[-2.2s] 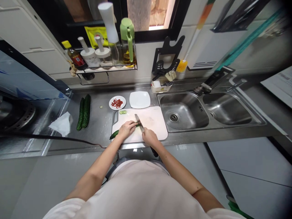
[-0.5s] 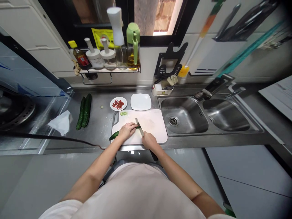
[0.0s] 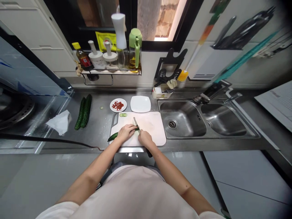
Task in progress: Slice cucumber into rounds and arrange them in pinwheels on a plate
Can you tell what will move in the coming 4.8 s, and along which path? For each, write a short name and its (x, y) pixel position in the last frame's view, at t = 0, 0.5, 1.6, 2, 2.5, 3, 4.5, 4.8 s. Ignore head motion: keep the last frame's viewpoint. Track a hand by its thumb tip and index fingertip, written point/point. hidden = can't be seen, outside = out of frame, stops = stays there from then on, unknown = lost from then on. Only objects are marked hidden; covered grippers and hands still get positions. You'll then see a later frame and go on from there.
kitchen knife with black handle: (139, 130) (140, 131) (140, 133) (138, 129) (141, 135) (141, 134) (153, 134) (154, 135)
left hand: (134, 130)/(138, 127) (134, 130)/(138, 128) (134, 130)/(138, 128) (134, 130)/(138, 128) (135, 130)/(138, 128) (135, 130)/(138, 128) (141, 130)/(141, 125) (141, 129)/(141, 128)
right hand: (141, 135)/(140, 133) (142, 136)/(141, 135) (142, 138)/(141, 137) (139, 132)/(139, 129) (144, 141)/(143, 140) (143, 139)/(142, 138) (154, 138)/(153, 139) (155, 138)/(154, 139)

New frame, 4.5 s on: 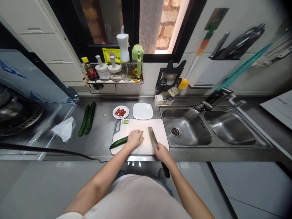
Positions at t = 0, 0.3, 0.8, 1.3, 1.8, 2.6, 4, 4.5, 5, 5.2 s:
kitchen knife with black handle: (155, 142) (156, 143) (155, 142) (155, 142) (155, 141) (155, 142) (144, 139) (143, 139) (144, 142) (144, 143)
thin cucumber slice: (142, 134) (142, 134) (144, 131) (130, 122) stops
left hand: (143, 137)/(143, 133) (143, 136)/(143, 136) (143, 132)/(144, 133) (131, 121)/(129, 121) (127, 123)/(126, 120) (124, 123)/(124, 123) (137, 137)/(139, 135) stops
right hand: (156, 146)/(155, 147) (157, 146)/(156, 147) (157, 146)/(155, 146) (157, 145)/(155, 146) (157, 145)/(155, 146) (156, 145)/(155, 146) (146, 142)/(145, 142) (145, 143)/(144, 143) (146, 148)/(146, 148) (147, 149)/(146, 149)

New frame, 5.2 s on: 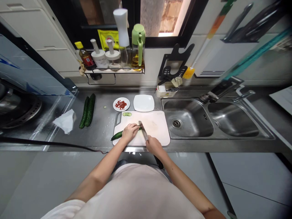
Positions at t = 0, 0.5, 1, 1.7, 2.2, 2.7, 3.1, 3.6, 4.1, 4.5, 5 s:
kitchen knife with black handle: (146, 135) (143, 131) (143, 132) (142, 132) (143, 133) (142, 130) (142, 132) (141, 130) (143, 134) (142, 131) (142, 128)
right hand: (148, 140)/(147, 141) (145, 136)/(145, 135) (145, 137)/(144, 136) (145, 137)/(144, 135) (145, 137)/(144, 136) (144, 135)/(143, 134) (144, 137)/(144, 136) (143, 135)/(143, 133) (145, 140)/(145, 139) (144, 135)/(143, 134) (143, 133)/(143, 132)

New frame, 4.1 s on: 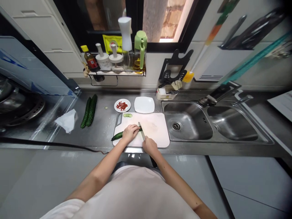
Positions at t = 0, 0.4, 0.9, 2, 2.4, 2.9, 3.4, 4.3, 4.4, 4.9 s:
kitchen knife with black handle: (143, 135) (142, 132) (142, 129) (141, 128) (143, 128) (146, 129) (147, 131) (149, 135) (150, 135) (153, 131)
thin cucumber slice: (141, 129) (141, 129) (141, 129) (141, 129) (142, 127) (143, 125) (141, 125) (143, 128) (142, 126) (132, 119)
left hand: (138, 130)/(140, 128) (138, 130)/(140, 129) (138, 130)/(140, 129) (138, 130)/(140, 129) (139, 130)/(140, 128) (132, 127)/(132, 125) (137, 127)/(135, 123) (143, 127)/(142, 128) (141, 124)/(141, 126) (131, 118)/(131, 119)
right hand: (145, 141)/(145, 140) (144, 136)/(143, 135) (143, 134)/(142, 133) (142, 132)/(142, 131) (145, 132)/(144, 131) (150, 134)/(149, 133) (150, 134)/(151, 130) (152, 139)/(153, 133) (153, 139)/(153, 134) (157, 136)/(157, 134)

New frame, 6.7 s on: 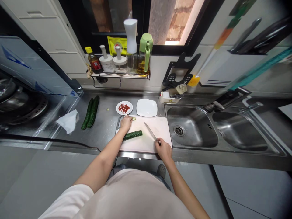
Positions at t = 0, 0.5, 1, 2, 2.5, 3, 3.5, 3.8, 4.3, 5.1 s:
kitchen knife with black handle: (153, 134) (155, 133) (155, 133) (146, 135) (144, 135) (146, 140) (145, 137) stops
left hand: (132, 119)/(133, 119) (131, 120)/(132, 119) (136, 129)/(137, 128) (140, 134)/(142, 132) stops
right hand: (157, 141)/(157, 140) (156, 140)/(156, 141) (155, 138)/(154, 140) (148, 139)/(147, 139) (147, 140)/(146, 140) (148, 146)/(148, 146) (146, 143)/(146, 142) (146, 142)/(146, 141) stops

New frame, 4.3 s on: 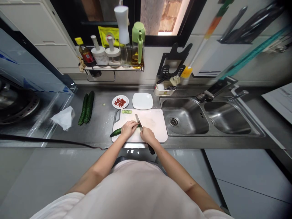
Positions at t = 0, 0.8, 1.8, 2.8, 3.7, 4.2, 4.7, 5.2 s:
kitchen knife with black handle: (140, 127) (140, 128) (140, 127) (140, 126) (141, 130) (140, 125) (142, 132) (146, 137)
right hand: (143, 131)/(142, 130) (143, 132)/(142, 131) (142, 132)/(141, 131) (141, 130)/(141, 129) (144, 135)/(143, 134) (141, 129)/(141, 126) (145, 138)/(145, 138) (149, 144)/(148, 145)

